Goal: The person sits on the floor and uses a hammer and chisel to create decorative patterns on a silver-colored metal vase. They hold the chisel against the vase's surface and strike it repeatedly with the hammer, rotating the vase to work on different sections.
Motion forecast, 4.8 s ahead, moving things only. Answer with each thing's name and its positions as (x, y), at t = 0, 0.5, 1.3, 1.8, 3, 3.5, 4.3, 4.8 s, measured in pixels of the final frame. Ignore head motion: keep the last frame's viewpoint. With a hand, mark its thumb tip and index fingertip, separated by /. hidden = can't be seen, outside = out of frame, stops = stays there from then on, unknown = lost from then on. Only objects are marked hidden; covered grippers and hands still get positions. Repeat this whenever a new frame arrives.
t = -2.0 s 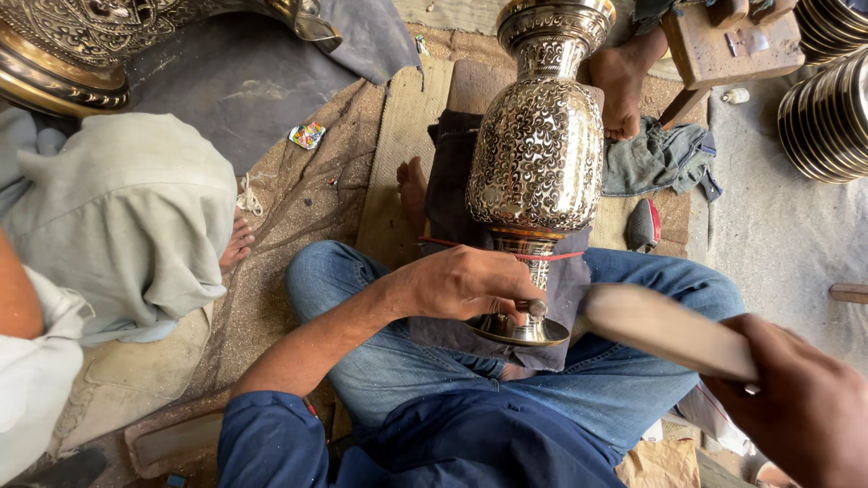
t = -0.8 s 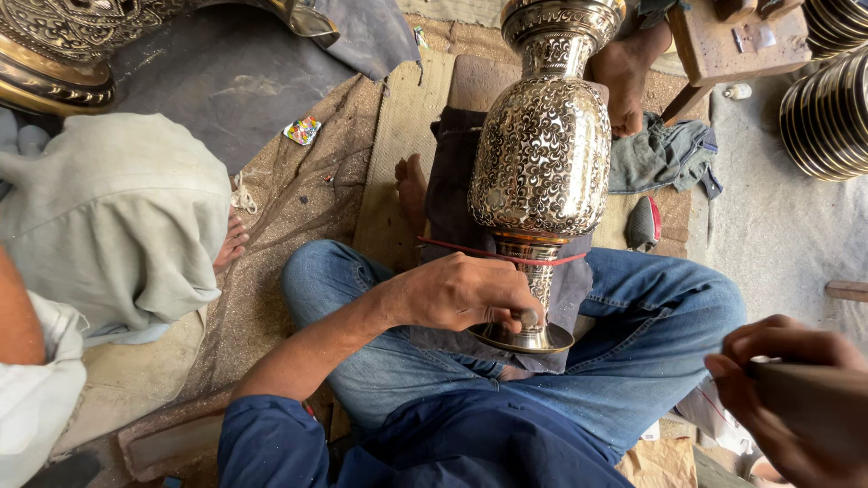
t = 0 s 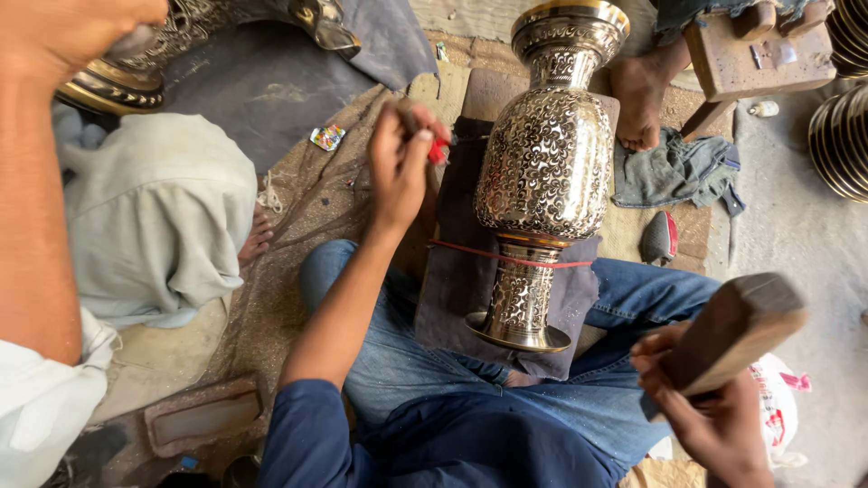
flat wooden mallet stick: (730, 335) (652, 338) (665, 331) (739, 341) (638, 322) (659, 323) (651, 319) (652, 315)
small metal chisel: (423, 136) (485, 73) (540, 17) (475, 276) hidden (556, 321) (558, 316) (558, 313)
left hand: (427, 130)/(426, 122) (507, 21)/(517, 18) (552, 18)/outside (493, 286)/(479, 259) (558, 329)/(562, 306) (565, 334)/(564, 304) (564, 331)/(563, 297) (565, 328)/(564, 294)
right hand: (651, 375)/(655, 348) (587, 363)/(591, 337) (619, 354)/(608, 323) (607, 335)/(612, 318) (716, 348)/(728, 306) (724, 358)/(728, 313) (725, 365)/(728, 321) (733, 348)/(735, 316)

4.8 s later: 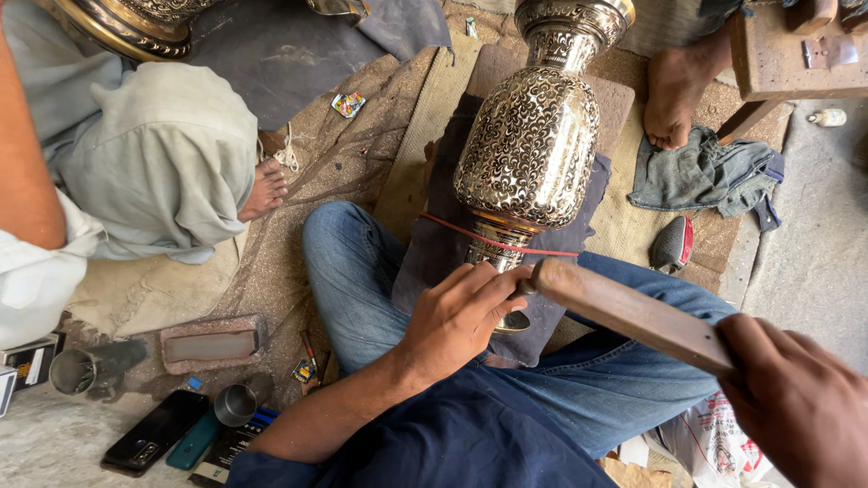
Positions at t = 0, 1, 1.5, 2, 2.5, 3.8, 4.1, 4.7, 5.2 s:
flat wooden mallet stick: (640, 319) (629, 276) (647, 283) (621, 291) (628, 275) (681, 177) (728, 181) (597, 238) (627, 217)
small metal chisel: (519, 287) (495, 276) (499, 278) (502, 279) (503, 279) (486, 264) (493, 260) (492, 258) (499, 259)
left hand: (525, 304)/(528, 269) (507, 296)/(506, 265) (507, 298)/(507, 267) (511, 293)/(501, 273) (509, 297)/(515, 267) (494, 288)/(494, 254) (501, 287)/(496, 262) (500, 288)/(499, 256) (498, 287)/(502, 253)
right hand: (720, 367)/(729, 333) (683, 326)/(701, 281) (699, 343)/(702, 309) (698, 339)/(707, 303) (687, 338)/(701, 305) (654, 284)/(679, 244) (648, 255)/(659, 227) (664, 286)/(673, 254) (667, 295)/(681, 255)

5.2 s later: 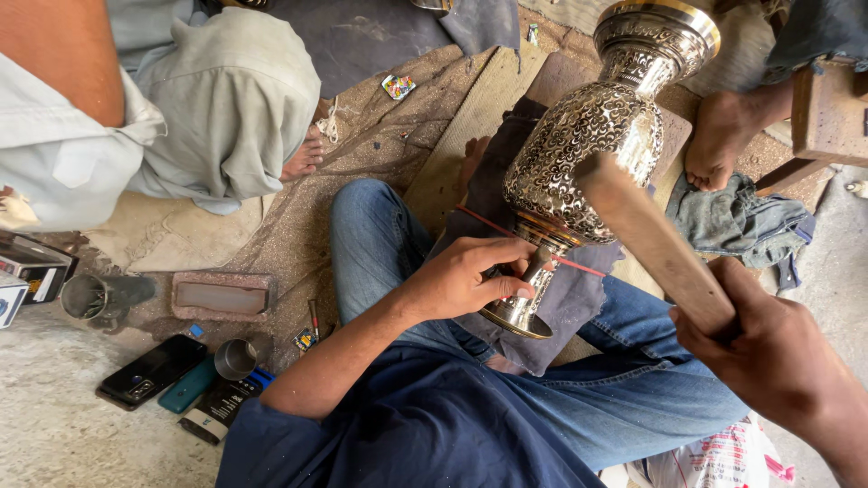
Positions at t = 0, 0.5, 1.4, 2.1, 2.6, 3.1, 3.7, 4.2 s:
flat wooden mallet stick: (658, 247) (648, 287) (706, 231) (654, 292) (706, 289) (674, 311) (680, 315) (806, 321)
small metal chisel: (532, 264) (534, 267) (522, 255) (533, 266) (538, 264) (541, 268) (544, 272) (552, 265)
left hand: (525, 291)/(536, 259) (533, 294)/(526, 273) (523, 284)/(538, 254) (530, 291)/(546, 262) (527, 293)/(553, 266) (530, 297)/(555, 272) (534, 289)/(567, 258) (541, 290)/(571, 262)
right hand: (685, 328)/(705, 292) (704, 344)/(720, 307) (707, 318)/(744, 291) (713, 359)/(737, 314) (725, 371)/(748, 339) (729, 374)/(753, 345) (741, 384)/(764, 353) (730, 363)/(750, 347)

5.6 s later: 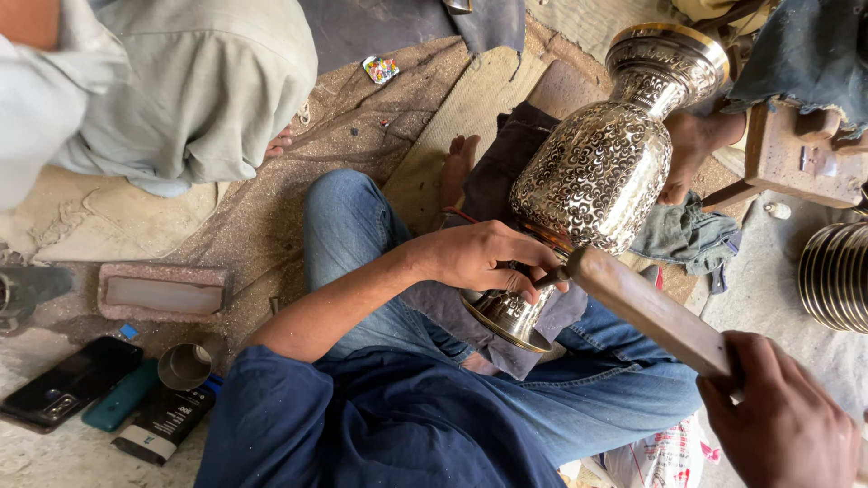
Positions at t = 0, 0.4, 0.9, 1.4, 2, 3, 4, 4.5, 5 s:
flat wooden mallet stick: (654, 314) (652, 319) (694, 329) (661, 328) (742, 311) (843, 385) (720, 348) (681, 345) (680, 348)
small metal chisel: (548, 279) (548, 281) (552, 280) (551, 286) (553, 269) (561, 279) (558, 286) (558, 288) (564, 291)
left hand: (535, 303)/(567, 277) (532, 303)/(570, 277) (536, 300)/(573, 277) (539, 302)/(573, 278) (541, 292)/(571, 272) (547, 300)/(576, 276) (541, 304)/(576, 282) (538, 306)/(572, 293) (544, 308)/(573, 294)
right hand: (700, 375)/(727, 347) (701, 380)/(727, 354) (712, 388)/(738, 363) (708, 388)/(729, 360) (717, 367)/(758, 352) (727, 376)/(777, 363) (735, 403)/(777, 367) (734, 408)/(766, 377) (738, 411)/(765, 381)

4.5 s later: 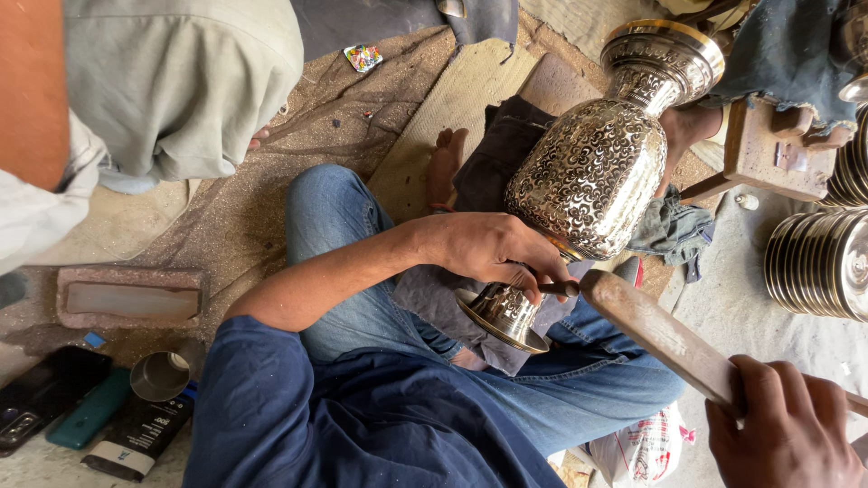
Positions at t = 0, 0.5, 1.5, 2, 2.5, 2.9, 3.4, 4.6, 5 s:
flat wooden mallet stick: (665, 340) (663, 342) (693, 338) (769, 381) (654, 352) (655, 357) (690, 378) (701, 327) (747, 306)
small metal chisel: (556, 289) (562, 291) (570, 286) (571, 285) (569, 287) (569, 290) (570, 294) (508, 238) (551, 263)
left hand: (536, 307)/(569, 293) (542, 309)/(570, 294) (549, 305)/(586, 285) (548, 302)/(573, 284) (547, 304)/(575, 287) (548, 302)/(584, 288) (549, 302)/(589, 292) (526, 254)/(520, 236) (552, 280)/(575, 255)
right hand: (714, 399)/(744, 370) (716, 402)/(742, 373) (704, 392)/(749, 378) (662, 388)/(689, 384) (669, 403)/(704, 379) (677, 414)/(711, 390) (676, 425)/(712, 402) (642, 356)/(665, 348) (658, 350)/(683, 336)

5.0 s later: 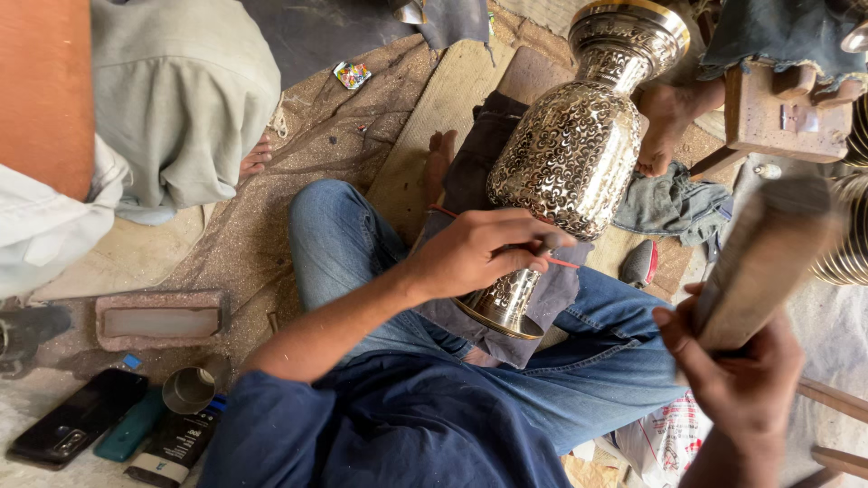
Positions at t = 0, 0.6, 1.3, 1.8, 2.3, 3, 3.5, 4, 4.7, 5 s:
flat wooden mallet stick: (757, 271) (735, 405) (645, 345) (717, 368) (636, 352) (638, 361) (739, 402) (680, 337) (657, 296) (655, 298)
small metal chisel: (540, 249) (575, 283) (570, 276) (567, 278) (566, 278) (568, 287) (581, 289) (548, 256) (513, 270) (510, 270)
left hand: (543, 267)/(562, 239) (553, 300)/(595, 278) (552, 296)/(583, 279) (548, 295)/(590, 276) (543, 288)/(595, 279) (544, 296)/(586, 284) (559, 307)/(609, 284) (538, 292)/(557, 261) (502, 301)/(525, 268) (500, 301)/(524, 268)
right hand: (667, 327)/(693, 310) (640, 373)/(663, 363) (636, 381)/(666, 377) (636, 390)/(673, 388) (642, 404)/(674, 393) (639, 406)/(673, 394) (636, 374)/(662, 372) (624, 365)/(649, 360) (679, 352)/(703, 325) (667, 367)/(698, 337)

